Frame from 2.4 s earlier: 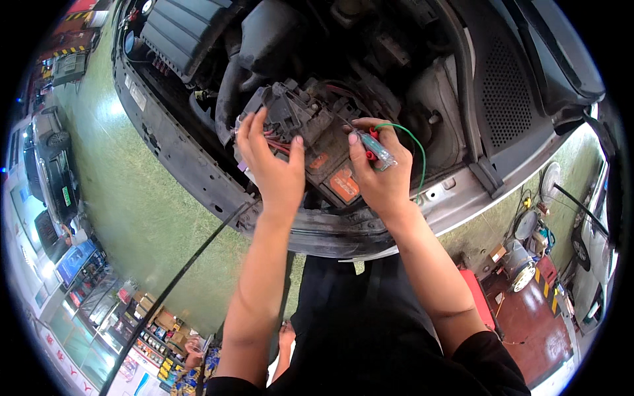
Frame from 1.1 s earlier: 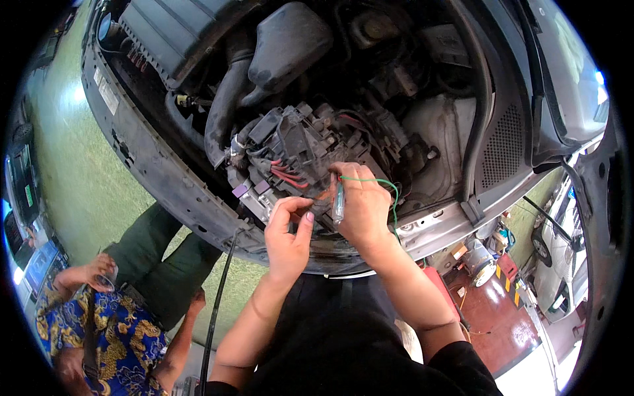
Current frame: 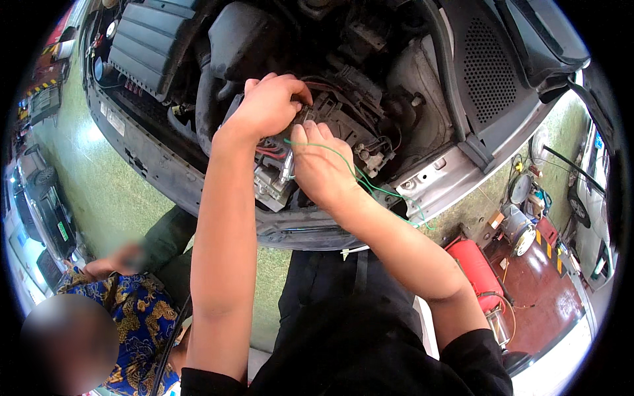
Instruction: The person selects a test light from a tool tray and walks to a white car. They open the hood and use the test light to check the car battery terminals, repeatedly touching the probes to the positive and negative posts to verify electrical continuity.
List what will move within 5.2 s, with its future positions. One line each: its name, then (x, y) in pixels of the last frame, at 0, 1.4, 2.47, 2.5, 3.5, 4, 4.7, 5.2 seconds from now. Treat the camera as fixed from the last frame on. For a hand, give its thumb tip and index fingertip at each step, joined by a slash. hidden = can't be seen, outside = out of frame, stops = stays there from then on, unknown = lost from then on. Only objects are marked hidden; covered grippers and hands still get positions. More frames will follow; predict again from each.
clear test light with green wire and red clip: (288, 166) (402, 210) (381, 215) (383, 215) (340, 228) (360, 286) (388, 281) (376, 277)
black plastic fuse box cover: (294, 114) (245, 113) (272, 121) (278, 121) (278, 116) stops
left hand: (296, 109)/(302, 104) (239, 131)/(217, 110) (271, 140)/(251, 149) (278, 145)/(257, 153) (284, 222)/(319, 202) (357, 241)/(373, 241) (386, 247)/(395, 243) (365, 232)/(390, 241)
right hand: (300, 150)/(300, 138) (376, 193)/(378, 184) (364, 216)/(358, 209) (363, 217)/(356, 211) (354, 257)/(346, 229) (388, 250)/(384, 220) (428, 238)/(404, 216) (408, 237)/(408, 204)

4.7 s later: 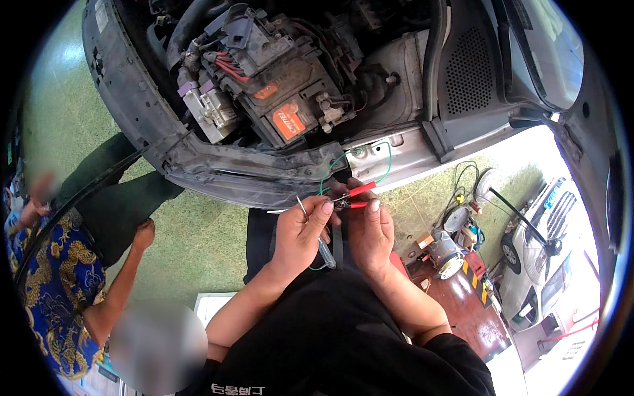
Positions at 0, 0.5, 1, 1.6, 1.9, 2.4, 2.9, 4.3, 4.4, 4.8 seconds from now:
clear test light with green wire and red clip: (321, 246) (308, 239) (289, 237) (281, 228) (287, 225) (345, 183) (355, 180) (413, 177) (409, 180) (403, 177)
black plastic fuse box cover: (258, 43) (258, 43) (258, 43) (258, 43) (258, 43) (258, 43) (258, 43) hidden hidden outside
left hand: (327, 204)/(336, 205) (307, 182)/(330, 203) (282, 185)/(303, 197) (256, 177)/(285, 185) (247, 173)/(288, 173) (286, 150)/(307, 151) (250, 76)/(253, 89) (287, 0)/outside outside/(288, 1) outside
right hand: (377, 203)/(352, 178) (356, 195)/(361, 163) (357, 78)/(360, 81) (361, 110)/(367, 101) (295, 219)/(279, 203) (326, 182)/(318, 170) (335, 179)/(334, 171) (401, 162)/(411, 157) (398, 162)/(409, 156) (393, 158)/(404, 152)

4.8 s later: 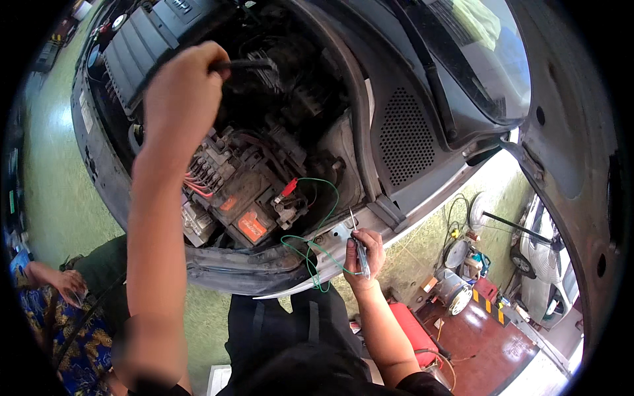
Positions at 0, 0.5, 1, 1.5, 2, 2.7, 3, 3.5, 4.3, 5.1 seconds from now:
clear test light with green wire and red clip: (361, 254) (368, 251) (376, 256) (377, 242) (363, 246) (316, 236) (258, 172) (302, 202) (318, 252) (318, 252)
black plastic fuse box cover: (256, 72) (428, 104) (403, 159) stops
left hand: (218, 71)/(219, 62) (415, 102)/(402, 88) (352, 231)/(353, 220) (241, 244)/(238, 221) (235, 249)/(257, 233) (180, 269)/(192, 264) stops
right hand: (350, 239)/(357, 233) (356, 237)/(362, 230) (360, 236)/(368, 228) (362, 232)/(367, 223) (350, 237)/(355, 230) (298, 229)/(299, 217) (240, 172)/(244, 154) (282, 195)/(282, 181) (305, 244)/(304, 233) (307, 244)/(305, 234)

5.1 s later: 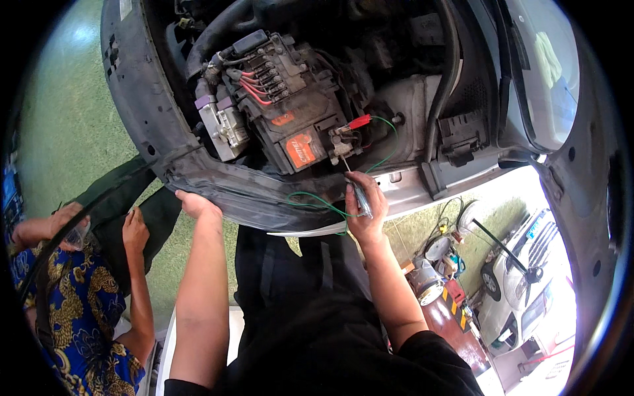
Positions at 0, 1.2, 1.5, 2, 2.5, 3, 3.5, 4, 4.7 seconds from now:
clear test light with green wire and red clip: (361, 197) (359, 205) (359, 204) (357, 201) (359, 198) (353, 202) (351, 128) (337, 76) (388, 201)
left hand: (176, 191)/(191, 186) (286, 162)/(322, 162) (184, 181)/(196, 169) (176, 192)/(191, 185) (177, 194)/(191, 188) (177, 193)/(191, 186) (176, 193)/(191, 179) (273, 143)/(300, 142) (280, 145)/(313, 140)
right hand: (350, 186)/(353, 175) (345, 196)/(354, 191) (346, 194)/(354, 189) (345, 192)/(353, 186) (344, 190)/(351, 182) (340, 193)/(346, 186) (336, 122)/(344, 100) (327, 77)/(326, 65) (380, 194)/(381, 185)

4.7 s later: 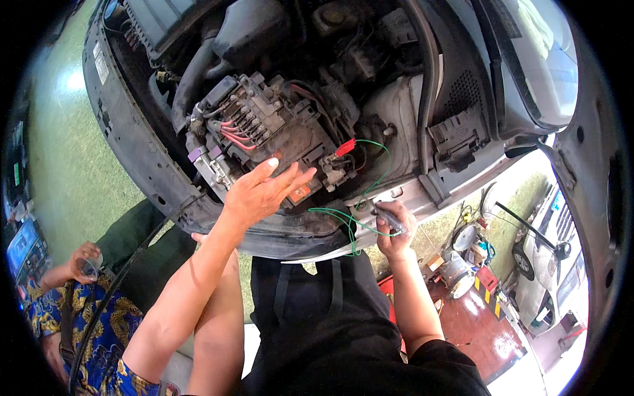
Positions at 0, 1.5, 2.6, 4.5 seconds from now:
left hand: (275, 180)/(306, 170) (303, 199)/(325, 186) (195, 231)/(210, 225) (194, 230)/(210, 223)
right hand: (379, 213)/(381, 202) (370, 200)/(376, 186) (373, 208)/(379, 199) (371, 209)/(377, 200)

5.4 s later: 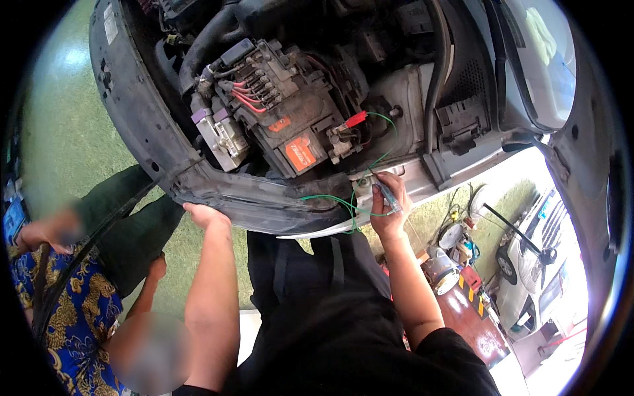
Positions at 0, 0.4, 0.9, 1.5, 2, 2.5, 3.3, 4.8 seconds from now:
clear test light with green wire and red clip: (387, 195) (389, 195) (389, 195) (388, 196) (388, 196) (389, 197) (385, 195) (401, 163)
left hand: (184, 203)/(200, 193) (186, 203)/(201, 194) (204, 201)/(213, 193) (293, 176)/(315, 164) (300, 164)/(316, 153) (230, 187)/(245, 174) (186, 201)/(202, 198) (293, 296)/(287, 297)
right hand: (374, 186)/(383, 176) (375, 186)/(383, 176) (375, 186)/(383, 176) (376, 186)/(383, 177) (374, 186)/(383, 177) (377, 186)/(383, 178) (372, 186)/(379, 176) (399, 171)/(409, 152)

